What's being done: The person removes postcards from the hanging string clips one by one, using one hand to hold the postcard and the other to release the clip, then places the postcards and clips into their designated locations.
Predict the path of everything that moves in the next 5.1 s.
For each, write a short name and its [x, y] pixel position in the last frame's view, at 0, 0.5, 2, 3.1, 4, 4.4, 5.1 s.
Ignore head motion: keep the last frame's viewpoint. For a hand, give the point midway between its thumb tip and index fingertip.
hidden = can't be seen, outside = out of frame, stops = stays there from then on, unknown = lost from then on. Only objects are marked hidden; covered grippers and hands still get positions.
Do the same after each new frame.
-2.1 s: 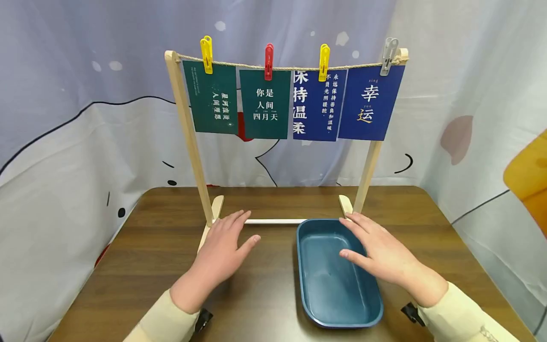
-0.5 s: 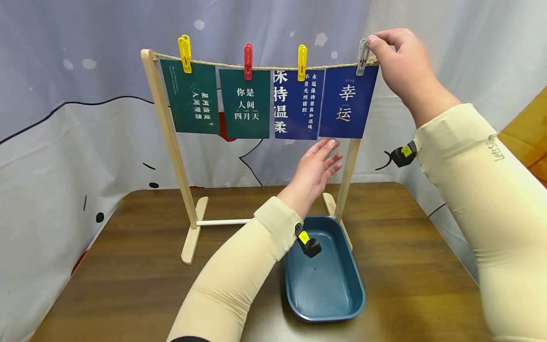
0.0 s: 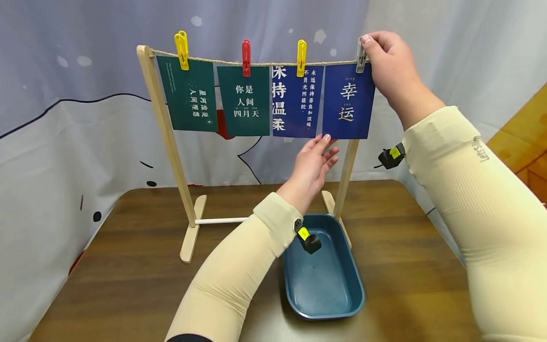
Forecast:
blue postcard reading 幸运: [348, 102] [350, 99] [348, 130] [309, 188] [250, 240] [247, 251] [242, 259]
gray clothespin: [362, 55] [362, 54] hidden [388, 99] [312, 230] [310, 238] [311, 239]
left hand: [325, 137] [327, 134] [321, 158] [285, 206] [236, 255] [233, 268] [221, 277]

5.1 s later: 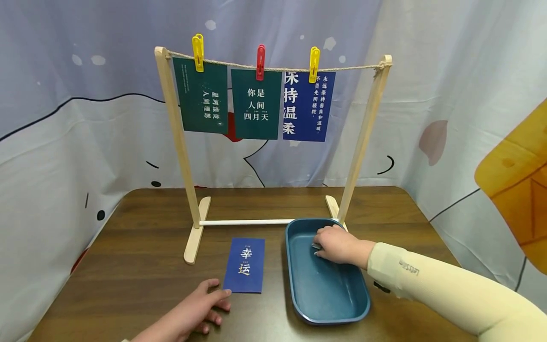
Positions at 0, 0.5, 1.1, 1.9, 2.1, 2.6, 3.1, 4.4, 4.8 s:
blue postcard reading 幸运: [245, 265] [246, 265] [246, 265] [256, 269] stops
left hand: [224, 284] [240, 286] [248, 291] [249, 291] [248, 289] [254, 259] [269, 202] [292, 139] [293, 141]
right hand: [313, 249] [312, 248] [312, 247] [312, 245] [312, 242] [314, 213] [328, 138] [310, 54] [309, 53]

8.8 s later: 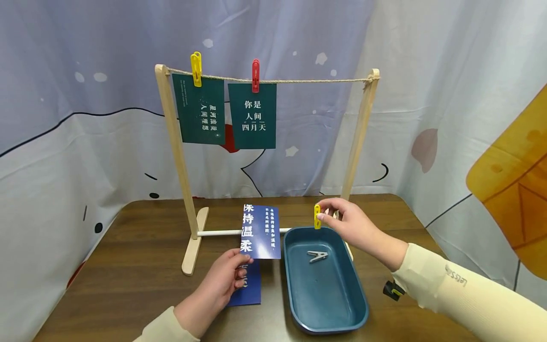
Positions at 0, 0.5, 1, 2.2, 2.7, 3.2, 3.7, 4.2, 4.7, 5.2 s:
blue postcard reading 保持温柔: [261, 232] [242, 261] [239, 273] [241, 277] stops
yellow clothespin: [317, 217] [313, 251] [318, 269] [320, 275] stops
left hand: [247, 254] [230, 279] [224, 293] [234, 293] [237, 294] [240, 295] [241, 292] [241, 262] [245, 212] [242, 176]
right hand: [314, 212] [309, 252] [310, 269] [313, 272] [316, 272] [314, 271] [314, 270] [313, 239] [305, 165] [282, 89]

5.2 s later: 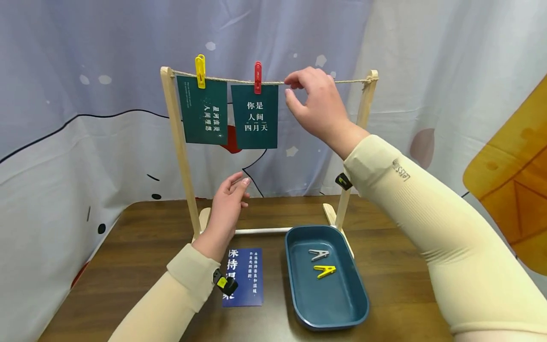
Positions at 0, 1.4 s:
left hand: [244, 176] [250, 150]
right hand: [283, 90] [252, 69]

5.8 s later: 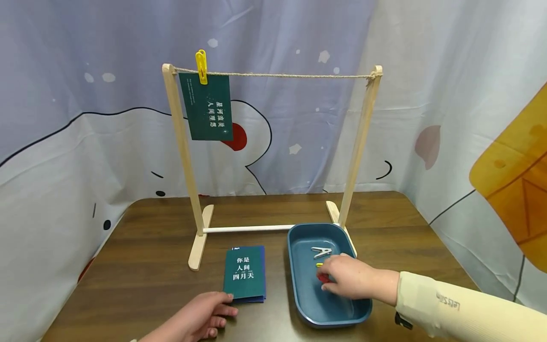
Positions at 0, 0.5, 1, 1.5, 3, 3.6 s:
red clothespin: [324, 277] [327, 283] [328, 283] [328, 283] [334, 288] [334, 288]
left hand: [232, 297] [224, 294] [240, 288] [244, 288] [227, 179] [220, 152]
right hand: [318, 282] [322, 289] [323, 289] [321, 288] [278, 152] [231, 63]

